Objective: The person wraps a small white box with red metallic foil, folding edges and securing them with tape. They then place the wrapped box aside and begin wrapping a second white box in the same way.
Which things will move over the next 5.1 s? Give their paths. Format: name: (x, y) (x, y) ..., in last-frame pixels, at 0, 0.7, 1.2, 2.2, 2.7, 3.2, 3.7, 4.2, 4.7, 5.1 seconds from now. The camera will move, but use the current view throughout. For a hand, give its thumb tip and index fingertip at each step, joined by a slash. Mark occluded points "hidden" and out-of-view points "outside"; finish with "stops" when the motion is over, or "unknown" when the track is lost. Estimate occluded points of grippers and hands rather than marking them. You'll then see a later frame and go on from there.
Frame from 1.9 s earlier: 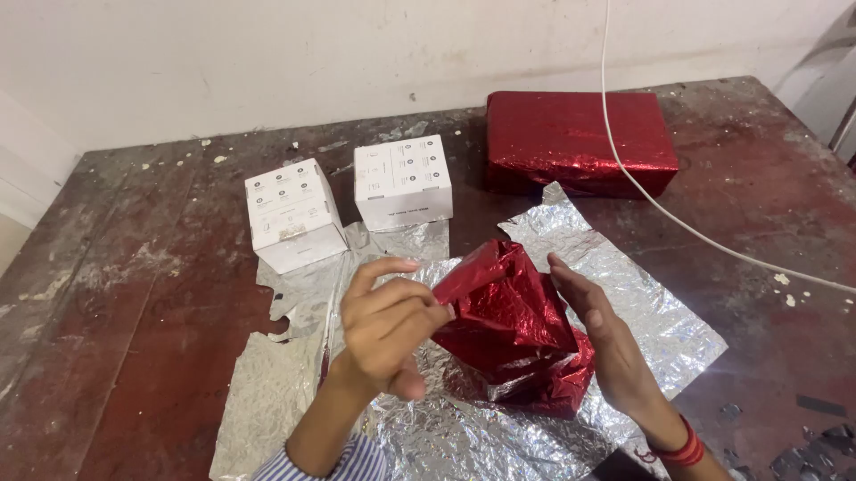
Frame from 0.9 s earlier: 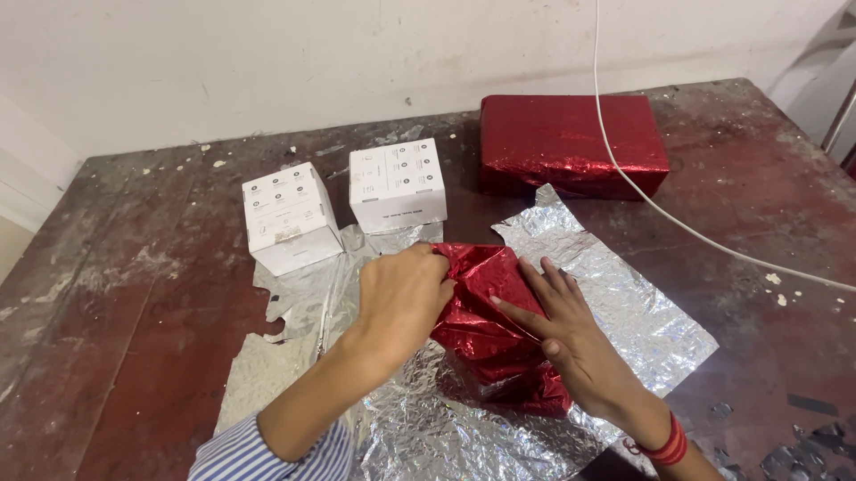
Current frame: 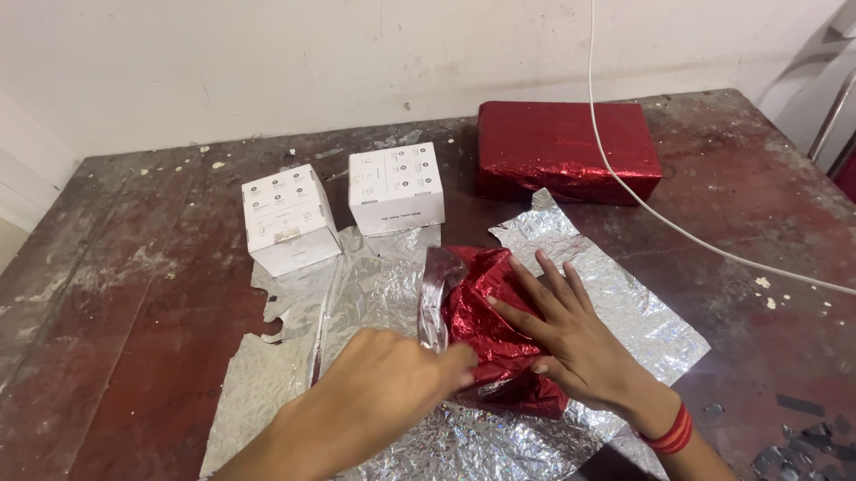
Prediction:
small box partly wrapped in red foil: (492, 327) (492, 330) (494, 332) (494, 330) (493, 326) (501, 326) (506, 329) (511, 329) stops
left hand: (452, 382)/(431, 380) (455, 305)/(453, 298) (440, 331)/(463, 311) (482, 380)/(491, 376) (420, 358)/(425, 365) (483, 392)/(480, 333) (502, 396)/(492, 316) (516, 408)/(511, 318) (514, 425)/(521, 322) (517, 421)/(525, 326)
right hand: (534, 370)/(493, 298) (529, 363)/(496, 296) (530, 365)/(494, 297) (532, 370)/(495, 296) (535, 371)/(499, 298) (550, 373)/(514, 315) (544, 383)/(549, 350) (561, 373)/(526, 320) (583, 309)/(507, 300) (509, 280)/(511, 250)

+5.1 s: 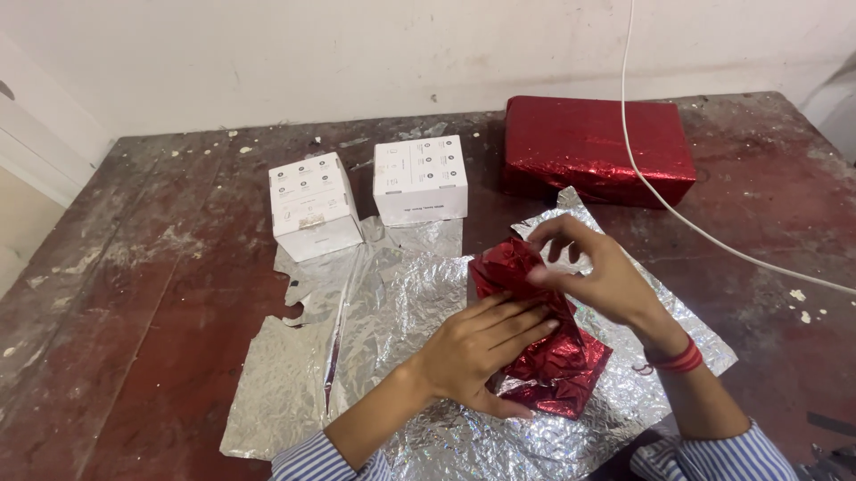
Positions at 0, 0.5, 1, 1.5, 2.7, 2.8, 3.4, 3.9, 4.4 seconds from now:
left hand: (534, 419)/(546, 323) (532, 424)/(541, 324) (534, 424)/(541, 323) (535, 426)/(544, 325) (542, 419)/(544, 325) (546, 413)/(545, 320) (548, 388)/(546, 312) (550, 389)/(530, 331) (553, 387)/(528, 335)
right hand: (533, 277)/(536, 247) (567, 225)/(563, 211) (531, 242)/(532, 233) (517, 258)/(516, 218) (581, 336)/(570, 324) (617, 297)/(601, 296) (543, 379)/(565, 361) (557, 362)/(576, 336) (552, 374)/(575, 274)

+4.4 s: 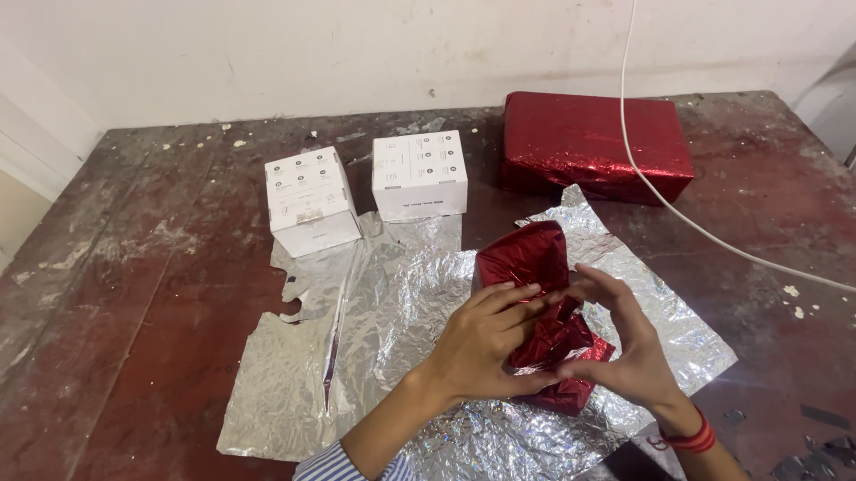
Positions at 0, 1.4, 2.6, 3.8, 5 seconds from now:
left hand: (559, 382)/(533, 331) (555, 361)/(541, 338) (561, 368)/(543, 323) (530, 343)/(522, 327) (525, 342)/(527, 328)
right hand: (559, 370)/(582, 270) (559, 302)/(579, 267) (550, 275)/(517, 252) (547, 344)/(533, 308) (606, 431)/(636, 397)

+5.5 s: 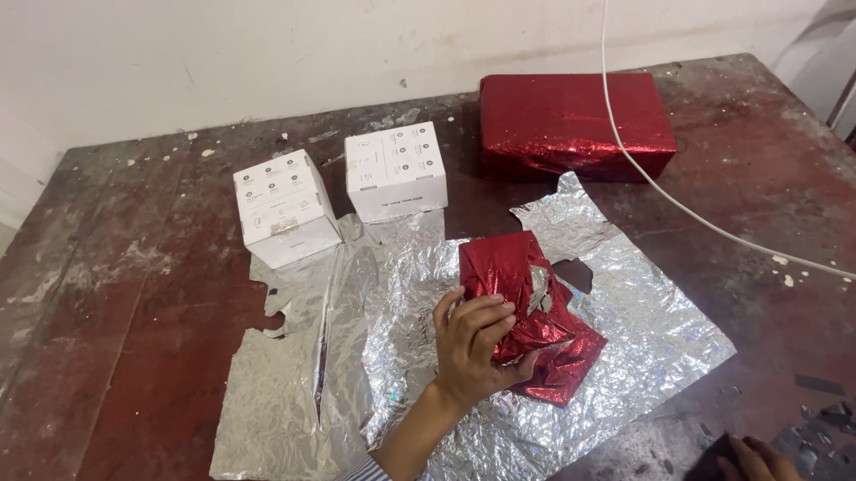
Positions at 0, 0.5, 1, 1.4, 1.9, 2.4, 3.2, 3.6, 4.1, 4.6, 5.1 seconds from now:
small piece of black tape: hidden hidden (630, 363) (544, 322) (523, 320) stops
left hand: (539, 348)/(511, 323) (539, 353)/(510, 325) (537, 354)/(509, 323) (539, 356)/(510, 325) (537, 359)/(508, 328) (538, 361)/(509, 326) (538, 359)/(508, 327) (540, 361)/(508, 312) (540, 359)/(510, 318) (540, 368)/(506, 305) (514, 379)/(488, 314)
right hand: (716, 440)/(732, 416) (749, 433)/(756, 413) (645, 380)/(644, 358) (558, 332)/(568, 311) (544, 340)/(534, 312) (530, 324)/(521, 306) (531, 325)/(524, 308) (533, 360)/(521, 322) (527, 356)/(534, 329) (505, 371)/(518, 317) (518, 379)/(582, 298)

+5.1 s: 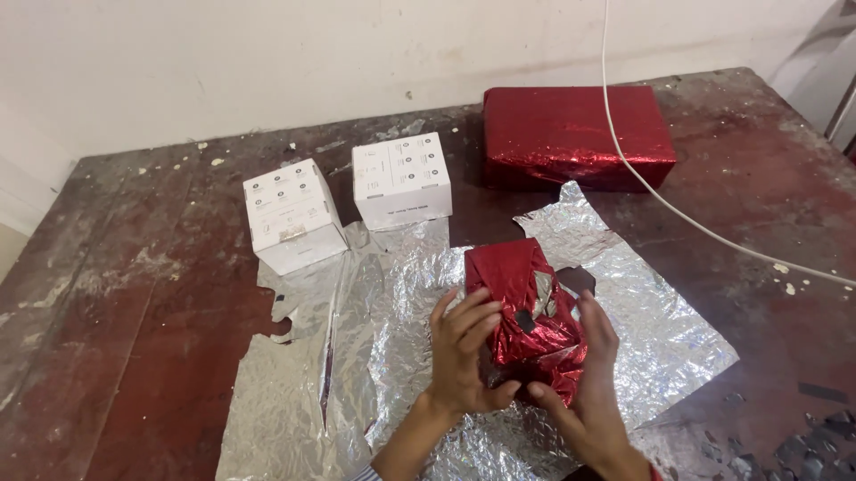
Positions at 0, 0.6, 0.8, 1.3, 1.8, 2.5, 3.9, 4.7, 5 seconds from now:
small box partly wrapped in red foil: (524, 321) (500, 328) (508, 317) (455, 284) (492, 282) (494, 281) (493, 253) (497, 250) (498, 246)
small piece of black tape: (524, 321) (510, 287) hidden hidden hidden hidden hidden hidden hidden
left hand: (521, 381)/(496, 316) (396, 289)/(441, 284) (395, 284)/(447, 301) (428, 321)/(427, 281) (472, 348)/(423, 258) (494, 311)/(393, 240) (552, 353)/(533, 294) (552, 332)/(516, 266) (560, 328)/(518, 273)
right hand: (525, 381)/(588, 301) (478, 393)/(519, 330) (496, 401)/(477, 364) (540, 294)/(555, 246) (503, 353)/(510, 278) (532, 330)/(577, 223) (532, 247)/(579, 184) (580, 245)/(589, 220) (583, 219)/(597, 203)

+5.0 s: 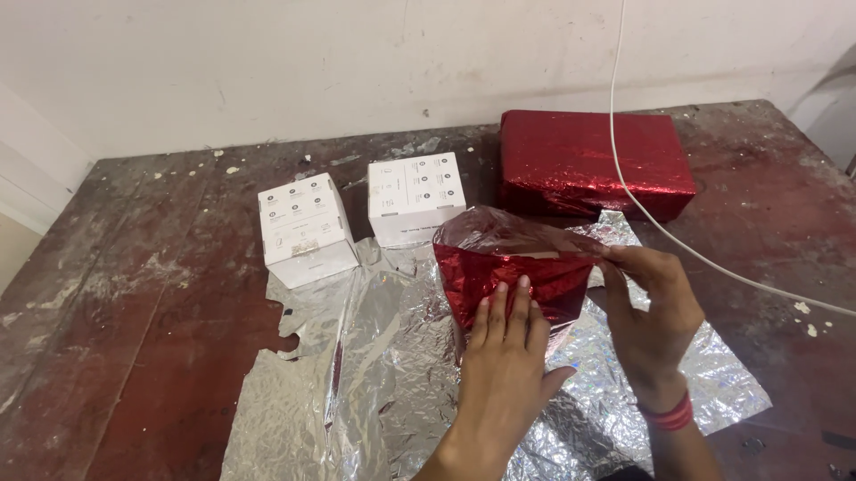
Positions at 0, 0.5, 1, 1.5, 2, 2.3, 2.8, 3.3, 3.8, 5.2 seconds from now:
small box partly wrapped in red foil: (514, 281) (519, 276) (516, 274) (519, 272) (515, 274) (507, 276) (514, 286) (521, 290) (519, 292) (515, 300)
left hand: (574, 368)/(532, 308) (563, 357)/(527, 287) (564, 368)/(527, 287) (535, 341)/(522, 291) (521, 329)/(517, 292) (516, 326)/(516, 291) (511, 320)/(514, 289) (502, 333)/(512, 311) (517, 338)/(522, 313) (527, 356)/(535, 329)
right hand: (604, 260)/(620, 246) (565, 321)/(553, 309) (588, 274)/(612, 237) (552, 308)/(538, 283) (552, 270)/(557, 244) (528, 237)/(532, 181) (539, 294)/(528, 280) (528, 341)/(532, 313) (541, 338)/(540, 320) (578, 274)/(588, 275)

